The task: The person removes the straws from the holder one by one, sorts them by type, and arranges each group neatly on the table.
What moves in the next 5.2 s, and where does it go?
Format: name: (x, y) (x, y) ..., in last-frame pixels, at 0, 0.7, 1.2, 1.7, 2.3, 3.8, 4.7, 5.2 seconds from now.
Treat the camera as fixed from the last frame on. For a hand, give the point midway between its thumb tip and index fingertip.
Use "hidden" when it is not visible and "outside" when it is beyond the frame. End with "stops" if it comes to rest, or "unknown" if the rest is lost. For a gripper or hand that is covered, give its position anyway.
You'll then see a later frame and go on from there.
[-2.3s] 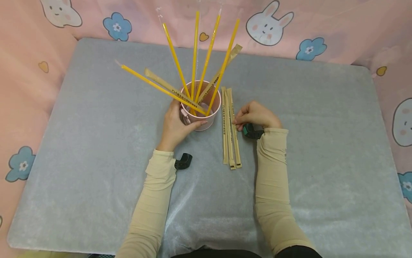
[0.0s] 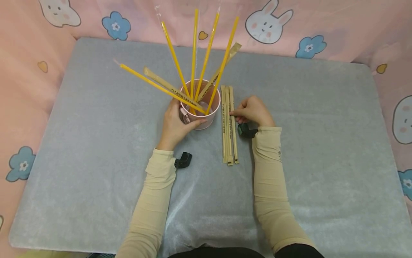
brown paper-wrapped straw: (217, 75) (217, 75) (217, 75) (217, 75) (217, 75) (243, 74) (255, 72) (263, 71)
right hand: (238, 116) (239, 117) (240, 104) (238, 83) (229, 71) (254, 69) (268, 68) (274, 68)

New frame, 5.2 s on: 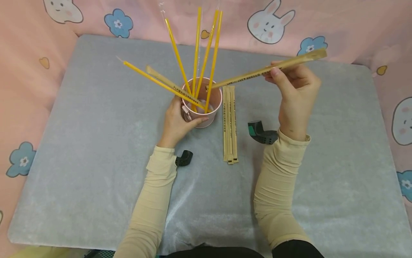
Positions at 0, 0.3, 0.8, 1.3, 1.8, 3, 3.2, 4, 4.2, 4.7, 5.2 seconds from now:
brown paper-wrapped straw: (266, 70) (269, 71) (280, 69) (291, 68) (293, 68) (293, 81) (286, 86) (248, 117) (246, 118) (243, 120) (240, 123)
right hand: (277, 67) (281, 67) (291, 65) (303, 63) (306, 61) (309, 69) (296, 74) (254, 100) (252, 101) (248, 102) (245, 104)

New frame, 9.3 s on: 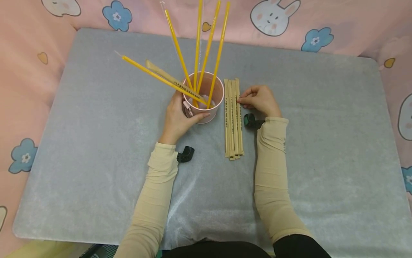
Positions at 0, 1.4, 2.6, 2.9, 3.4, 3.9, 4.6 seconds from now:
brown paper-wrapped straw: (177, 82) (177, 82) (175, 82) (176, 83) (176, 83) (189, 74) (213, 65)
right hand: (246, 100) (228, 85) (196, 93) (197, 95) (197, 96) (199, 94) (212, 86)

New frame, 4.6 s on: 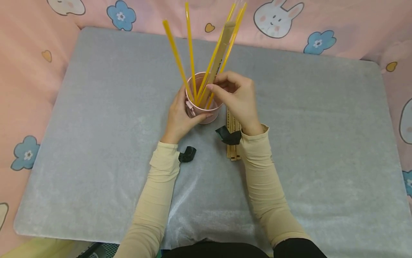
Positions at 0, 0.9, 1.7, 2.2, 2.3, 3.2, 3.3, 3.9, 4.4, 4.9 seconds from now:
brown paper-wrapped straw: (217, 66) (249, 55) (279, 54) (293, 55) (295, 55) (301, 55) (301, 55) (287, 59) (279, 62) (256, 85)
right hand: (216, 86) (239, 77) (262, 70) (271, 70) (273, 70) (284, 70) (284, 71) (277, 75) (270, 79) (258, 96)

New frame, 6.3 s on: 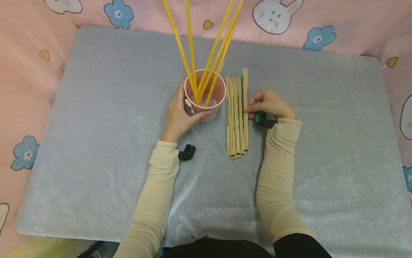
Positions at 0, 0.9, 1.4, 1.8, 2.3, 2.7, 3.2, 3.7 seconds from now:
right hand: (251, 111) (251, 113) (250, 113) (251, 114) (251, 113) (251, 113) (251, 112) (250, 101)

